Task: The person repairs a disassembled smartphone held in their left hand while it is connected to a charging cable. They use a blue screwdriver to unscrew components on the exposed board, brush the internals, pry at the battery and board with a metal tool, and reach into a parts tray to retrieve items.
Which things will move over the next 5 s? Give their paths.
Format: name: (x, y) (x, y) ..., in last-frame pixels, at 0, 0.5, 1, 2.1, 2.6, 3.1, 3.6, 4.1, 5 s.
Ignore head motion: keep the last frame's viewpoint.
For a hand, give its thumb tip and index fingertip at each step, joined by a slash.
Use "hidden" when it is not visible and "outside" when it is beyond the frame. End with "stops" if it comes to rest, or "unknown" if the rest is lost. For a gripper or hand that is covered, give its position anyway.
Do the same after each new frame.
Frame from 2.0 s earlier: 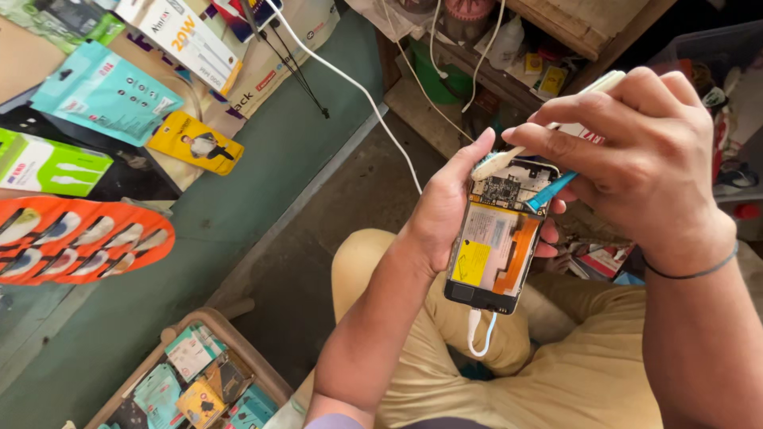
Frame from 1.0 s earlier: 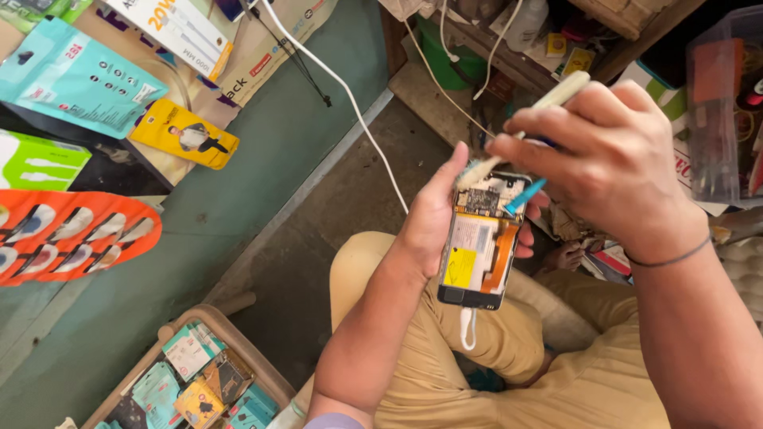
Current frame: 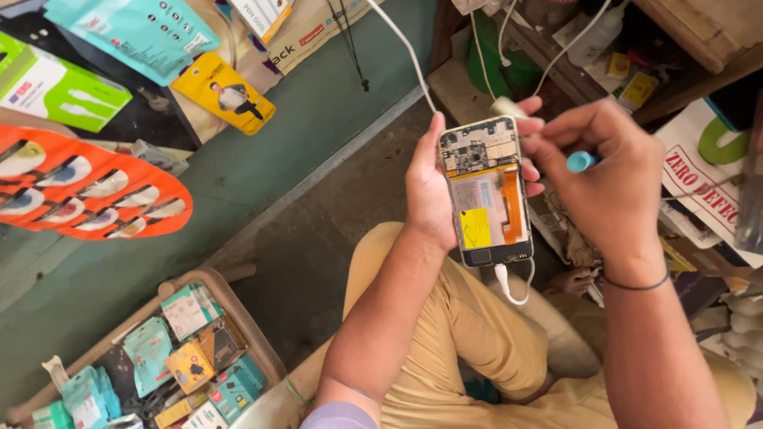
opened smartphone: (486, 193) (488, 194) (492, 179) stops
cream toothbrush: (510, 111) (533, 200) (499, 121) stops
blue screwdriver: (579, 162) (646, 209) (488, 241) (484, 227) stops
white charging cable: (410, 51) (402, 62) (407, 68) stops
left hand: (435, 113)/(525, 118) (438, 114)/(528, 126) (447, 119)/(534, 134) stops
right hand: (535, 138)/(558, 126) (703, 188)/(640, 197) (467, 229)/(469, 212) (467, 223)/(465, 196) stops

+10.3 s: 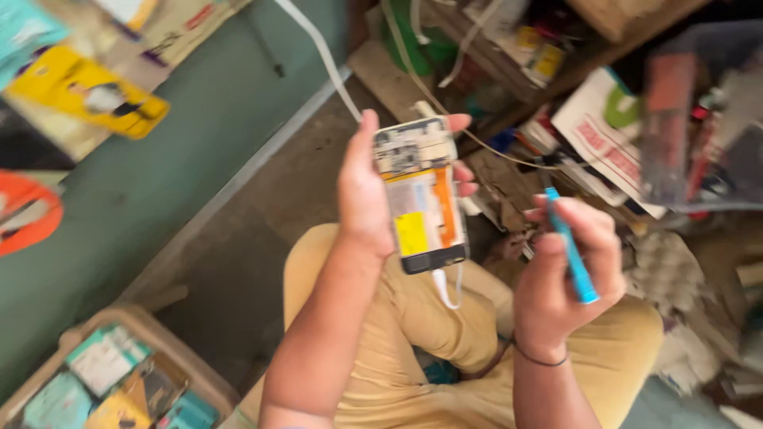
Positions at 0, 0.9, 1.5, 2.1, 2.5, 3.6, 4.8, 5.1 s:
opened smartphone: (421, 195) (430, 196) (429, 198) (434, 200) stops
cream toothbrush: (467, 205) (468, 161) (466, 155) (471, 156) stops
blue screwdriver: (569, 244) (702, 129) (699, 138) (696, 131) (748, 131) (732, 132) outside outside
white charging cable: (324, 52) (360, 31) (349, 28) (351, 29) (357, 32) (360, 35) (347, 35) (349, 36)
clear plastic parts box: (706, 117) (730, 127) (727, 121) (730, 122) (731, 129) (729, 131) (722, 125) (723, 125)
left hand: (365, 111)/(464, 120) (380, 113)/(468, 122) (378, 113)/(469, 122) (383, 114)/(474, 123) stops
right hand: (552, 234)/(560, 212) (686, 148)/(699, 143) (668, 151)/(698, 132) (682, 141)/(689, 141) (704, 148)/(716, 143) (715, 145)/(721, 133) outside outside

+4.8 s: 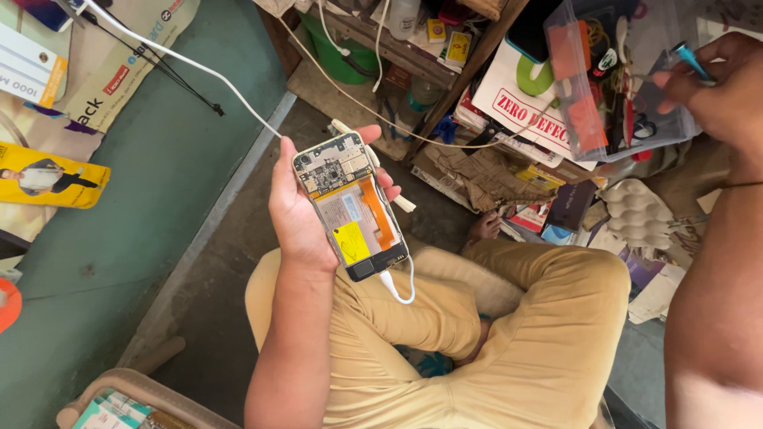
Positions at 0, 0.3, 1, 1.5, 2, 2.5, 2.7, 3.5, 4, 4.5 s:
blue screwdriver: (695, 64) (717, 56) (748, 60) (638, 87) (634, 90) (653, 76) (659, 66) (609, 98) (638, 66) (596, 108)
white charging cable: (217, 76) (219, 76) (218, 78) (226, 75) (228, 74) stops
right hand: (662, 77)/(684, 73) (674, 65)/(690, 62) (701, 57)/(710, 51) (624, 98)/(649, 89) (624, 100)/(641, 91) (633, 91)/(648, 76) (638, 80)/(660, 59) (613, 104)/(635, 86) (618, 75)/(635, 60) (613, 108)/(622, 96)

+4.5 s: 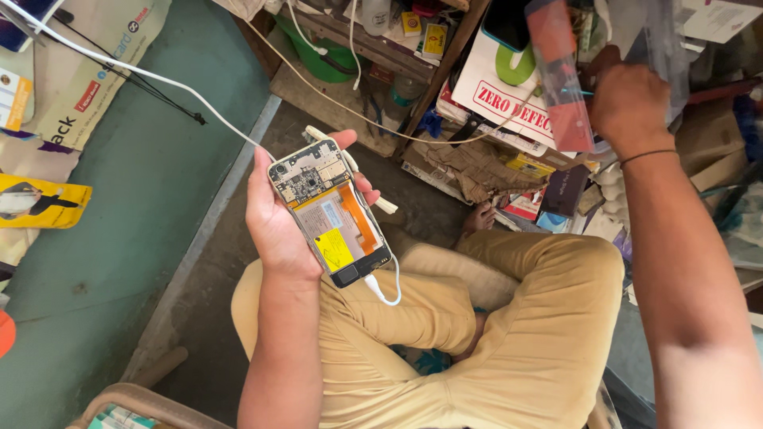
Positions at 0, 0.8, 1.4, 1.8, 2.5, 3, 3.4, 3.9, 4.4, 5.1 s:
cream toothbrush: (352, 164) (352, 164) (350, 166) (350, 165) (311, 137) (313, 140) (314, 138) (308, 139) stops
blue screwdriver: (578, 93) (647, 54) (655, 53) (661, 19) (440, 290) (362, 320) (364, 317) (363, 314) (361, 316) (358, 319)
curved metal tweezers: hidden hidden hidden (648, 66) (378, 242) (324, 241) (325, 237) (324, 234) (321, 235) (317, 238)
white charging cable: (187, 88) (185, 91) (180, 92) (179, 93) (178, 123) (179, 129) stops
clear plastic parts box: (604, 67) (600, 67) (596, 67) (457, 143) stops
right hand: (595, 92)/(604, 79) (618, 91)/(646, 62) (643, 70)/(655, 59) (632, 41)/(646, 34) (385, 236)/(401, 237) (340, 253)/(337, 248) (344, 250)/(337, 247) (342, 248)/(339, 241) (341, 247)/(338, 241) (334, 253)/(332, 245)

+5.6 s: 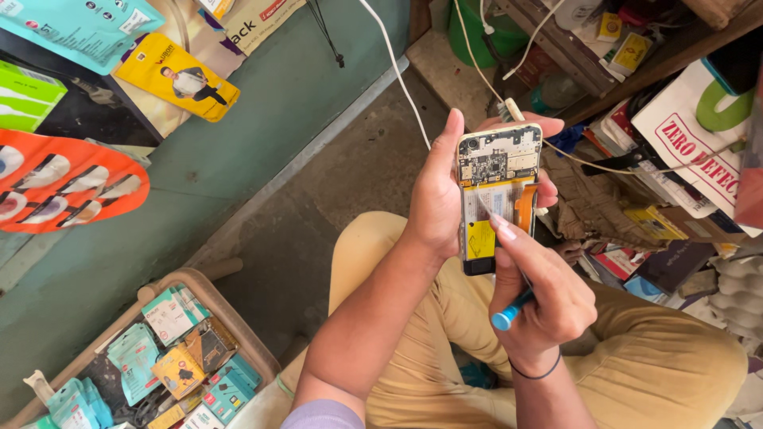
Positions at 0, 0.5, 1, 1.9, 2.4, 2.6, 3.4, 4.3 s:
blue screwdriver: (510, 312) (562, 303) (571, 321) (519, 305) (518, 304) (513, 302) (510, 308) (509, 308)
curved metal tweezers: (492, 216) (527, 234) (539, 241) (515, 225) (512, 224) (509, 220) stops
right hand: (502, 239)/(510, 227) (525, 237)/(531, 219) (536, 241)/(547, 233) (512, 224)/(521, 212) (512, 225)/(520, 214) (508, 223)/(516, 214) stops

